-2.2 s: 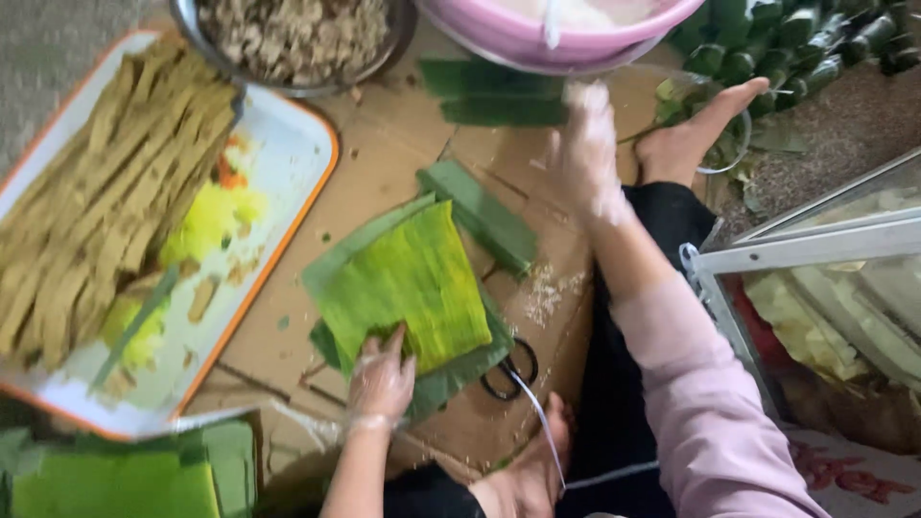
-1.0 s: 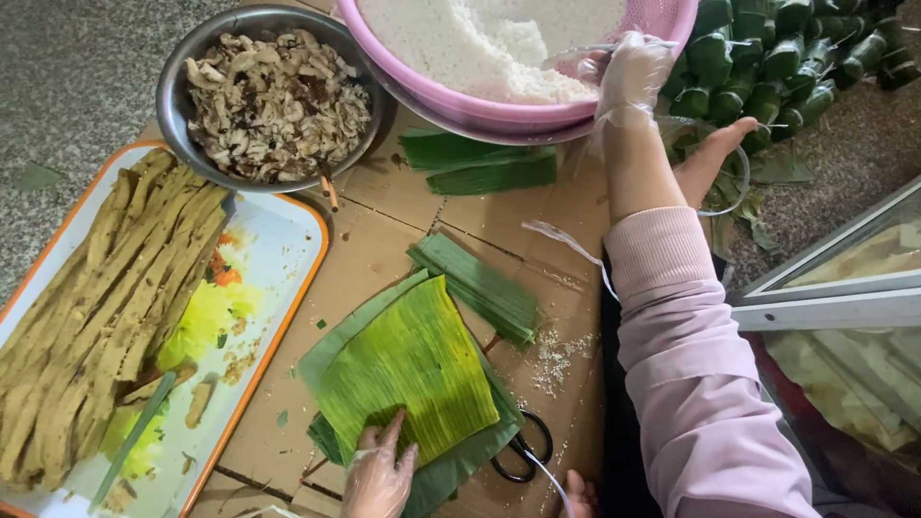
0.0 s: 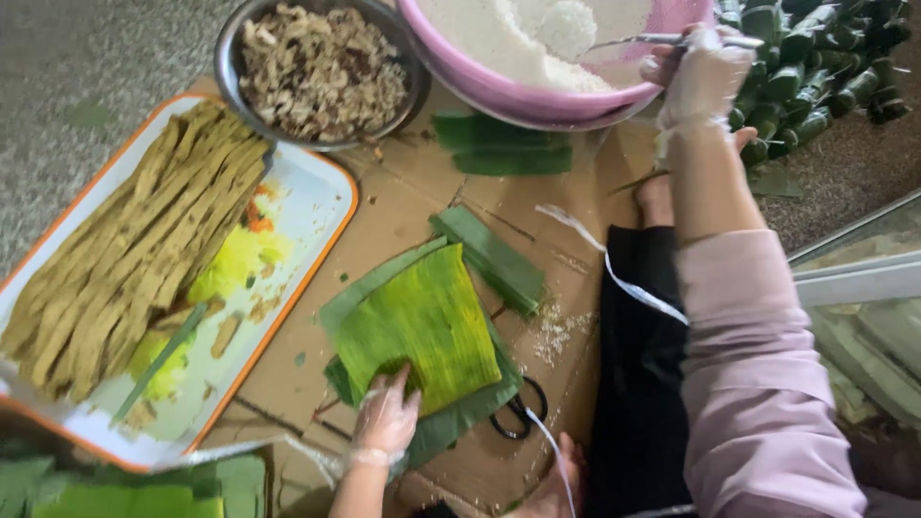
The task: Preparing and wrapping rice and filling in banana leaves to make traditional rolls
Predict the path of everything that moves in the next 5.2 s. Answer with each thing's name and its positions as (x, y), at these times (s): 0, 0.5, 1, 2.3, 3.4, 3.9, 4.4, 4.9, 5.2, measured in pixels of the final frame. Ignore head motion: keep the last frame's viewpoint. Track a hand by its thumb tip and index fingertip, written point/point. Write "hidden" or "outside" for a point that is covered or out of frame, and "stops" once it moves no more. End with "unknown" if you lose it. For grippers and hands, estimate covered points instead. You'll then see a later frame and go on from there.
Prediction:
metal ladle: (636, 39) (499, 276) (453, 399) (464, 364) (437, 290) (420, 341) (436, 316) (469, 367) (477, 376)
left hand: (416, 394)/(405, 365) (416, 387)/(415, 363) (415, 391)/(421, 368) (419, 381)/(418, 379) (415, 381)/(408, 374) (402, 369)/(388, 351) (421, 371)/(419, 359) (416, 376)/(419, 378) (431, 377)/(433, 378)
right hand: (701, 28)/(695, 26) (558, 261)/(551, 252) (510, 423)/(492, 410) (519, 349)/(513, 347) (491, 279)/(488, 276) (489, 397)/(464, 381) (488, 321)/(483, 316) (516, 357)/(509, 356) (520, 372)/(515, 369)

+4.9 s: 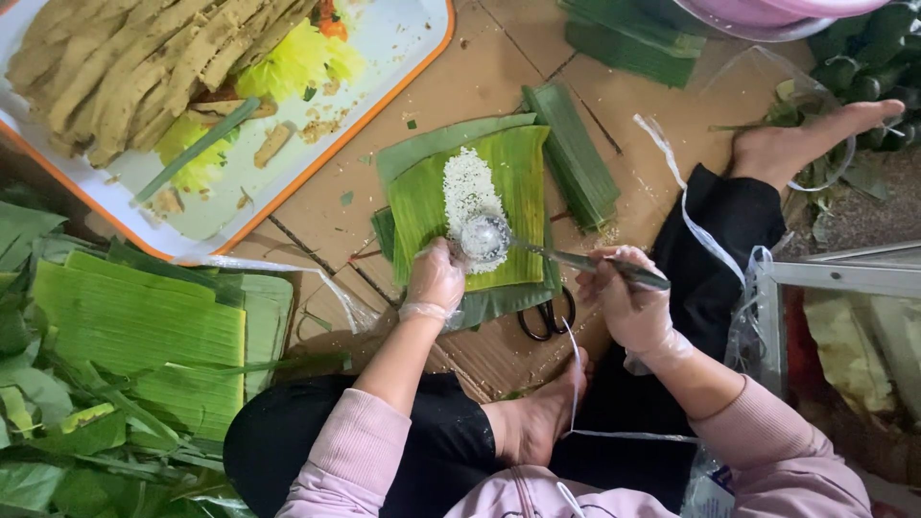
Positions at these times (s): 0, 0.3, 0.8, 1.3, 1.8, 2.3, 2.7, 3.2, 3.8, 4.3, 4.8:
metal ladle: (555, 256) (558, 268) (568, 239) (543, 281) (553, 289) (557, 191) (556, 209) (828, 19) outside outside hidden
left hand: (457, 256)/(458, 259) (465, 263)/(465, 266) (456, 268)/(459, 267) (461, 272)/(466, 274) (451, 264)/(455, 265) (457, 266)/(462, 269) (461, 263)/(466, 269) (468, 255)/(469, 238) (470, 266)/(469, 252) (480, 267)/(473, 251) (483, 295)/(480, 296)
right hand: (602, 262)/(594, 260) (597, 278)/(593, 274) (594, 274)/(590, 269) (570, 310)/(561, 301) (597, 289)/(589, 289) (609, 190)/(601, 190) (604, 202)/(600, 204) (907, 91)/(889, 89) (515, 162)/(500, 134) (484, 173)/(482, 165) (283, 162)/(285, 154)

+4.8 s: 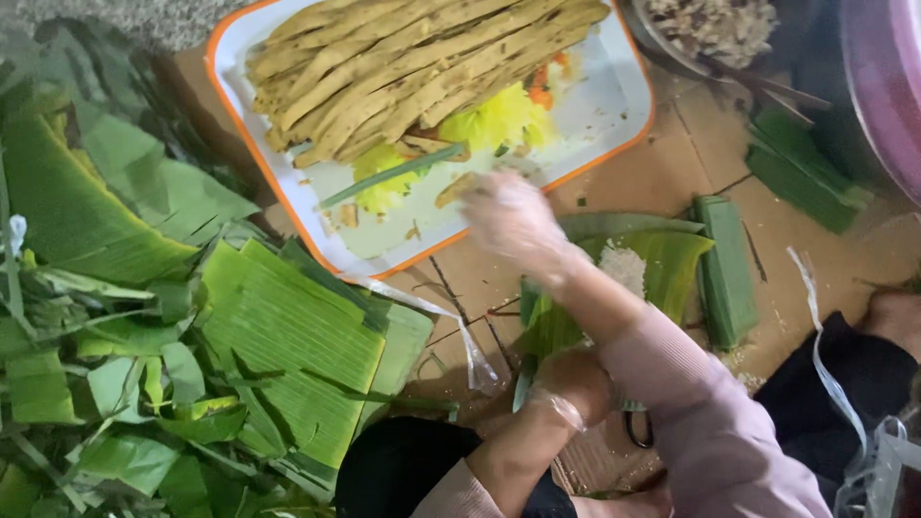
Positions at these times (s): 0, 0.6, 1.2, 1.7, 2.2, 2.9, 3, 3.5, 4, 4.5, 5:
wooden chopsticks: (766, 88) (766, 88) (766, 88) (766, 88) (766, 88) (766, 88) (766, 88) (766, 88) (766, 88) (766, 88) (841, 62)
narrow green leaf strip: (393, 174) (289, 316) hidden hidden hidden hidden hidden hidden hidden hidden hidden
long bean paste piece: (430, 145) (445, 149) (458, 152) (631, 312) (628, 333) (604, 330) stops
short bean paste piece: (455, 190) (455, 190) (455, 190) (455, 190) (455, 190) (615, 247) (619, 265) (604, 277) stops
left hand: (604, 386)/(596, 384) (632, 383)/(620, 387) (600, 377)/(593, 362) (574, 323)/(560, 298) (567, 352)/(559, 338) (578, 345)/(568, 341) (590, 353)/(582, 345) (600, 365)/(600, 318) (597, 368)/(599, 316) (582, 329)/(587, 272) (594, 321)/(581, 282)
right hand: (466, 209)/(468, 201) (325, 211)/(292, 187) (487, 173)/(483, 158) (628, 346)/(640, 339) (618, 320)/(639, 311) (612, 251)/(616, 258) (618, 275)/(619, 270) (606, 287)/(610, 282) (603, 289)/(611, 285) (647, 276)/(669, 241) (806, 55)/(800, 66)

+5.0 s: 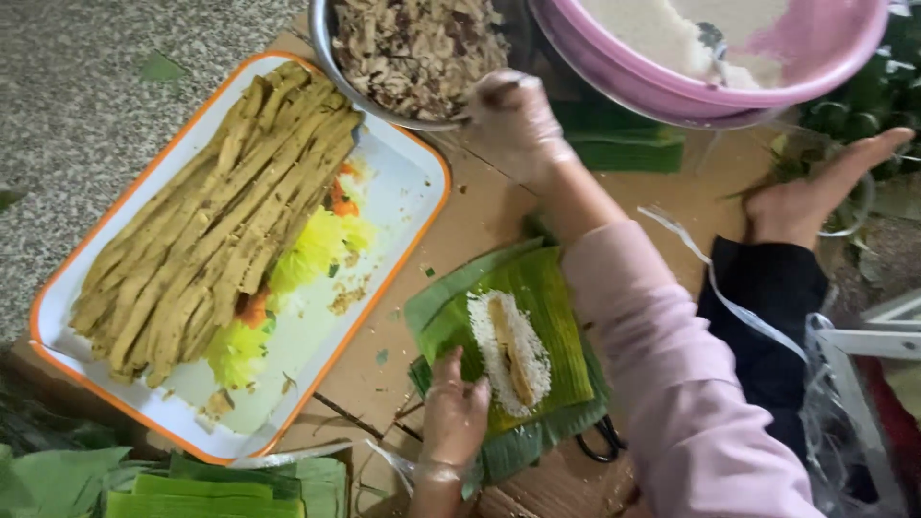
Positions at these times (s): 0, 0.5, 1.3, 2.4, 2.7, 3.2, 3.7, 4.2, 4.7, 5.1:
wooden chopsticks: (497, 95) (503, 60) (623, 356) (569, 419) (563, 417) (558, 97) (569, 75) (576, 60) (530, 67) (553, 181)
piece of meat filling: hidden hidden (490, 330) (492, 373) (488, 376) (485, 351) stops
left hand: (480, 383)/(458, 350) (481, 384)/(471, 356) (471, 396)/(475, 379) (499, 416)/(506, 406) (498, 415)/(505, 411) (494, 397)/(499, 394) (497, 385)/(500, 388) (498, 386)/(502, 386) (492, 387)/(494, 372) (465, 368)/(467, 358)
right hand: (480, 96)/(479, 108) (476, 42)/(480, 51) (579, 345)/(570, 329) (547, 415)/(548, 405) (539, 410)/(536, 400) (548, 86)/(544, 97) (565, 57)/(560, 58) (576, 39)/(568, 47) (513, 51)/(511, 63) (559, 109)/(560, 122)

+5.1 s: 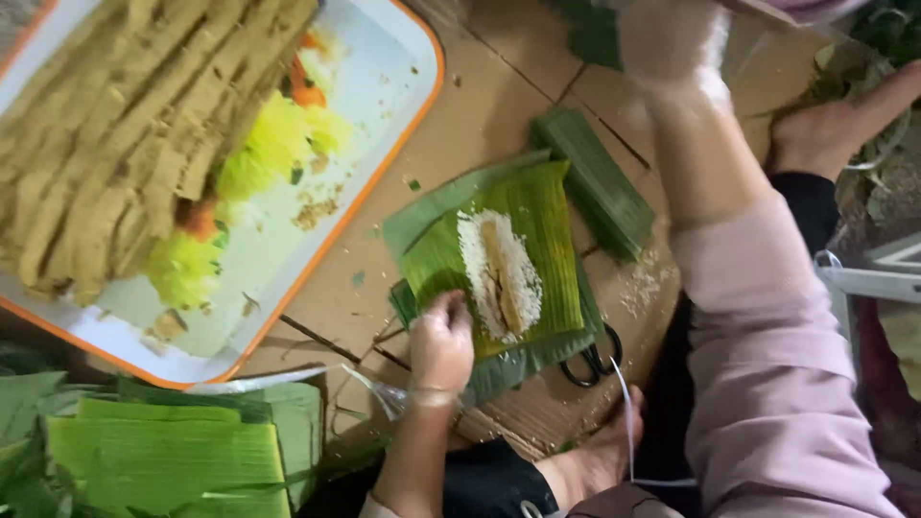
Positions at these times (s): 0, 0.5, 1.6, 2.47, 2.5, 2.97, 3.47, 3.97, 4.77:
wooden chopsticks: (607, 93) (620, 299) (589, 299) outside stops
piece of meat filling: hidden (482, 289) (480, 259) (475, 234) stops
left hand: (466, 309)/(469, 298) (477, 320)/(477, 300) (497, 319)/(490, 289) (489, 303)/(488, 282) (486, 303)/(484, 281) (439, 316)/(440, 286) (455, 297)/(446, 274) (457, 305)/(420, 257) (463, 300)/(446, 266)
right hand: outside/(620, 9) (586, 285)/(579, 285) (543, 278)/(545, 275) (601, 29)/outside (634, 17)/outside outside outside outside outside

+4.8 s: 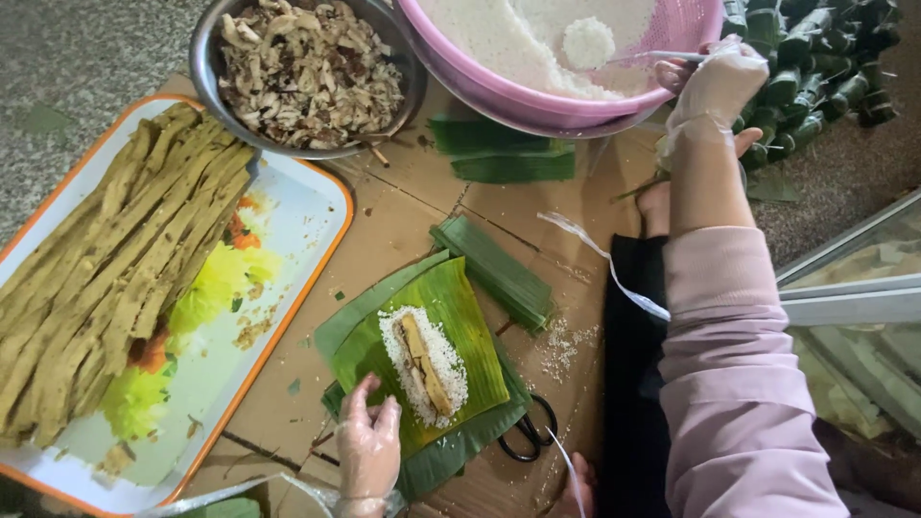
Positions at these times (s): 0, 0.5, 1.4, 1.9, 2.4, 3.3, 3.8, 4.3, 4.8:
metal ladle: (648, 56) (584, 189) (468, 447) (469, 434) (448, 417) (440, 378) (633, 130) (602, 115) (576, 103)
left hand: (393, 407)/(376, 378) (415, 398)/(414, 383) (415, 402)/(418, 397) (414, 397)/(411, 383) (402, 381)/(396, 354) (397, 367)/(395, 349) (418, 365)/(411, 359) (422, 387)/(400, 361) (388, 412)/(372, 414)
right hand: (732, 40)/(714, 43) (694, 174)/(684, 180) (523, 471)/(508, 461) (522, 467)/(508, 450) (492, 465)/(477, 445) (483, 452)/(466, 430) (629, 158)/(624, 132) (482, 351)/(494, 330) (476, 361)/(474, 337)

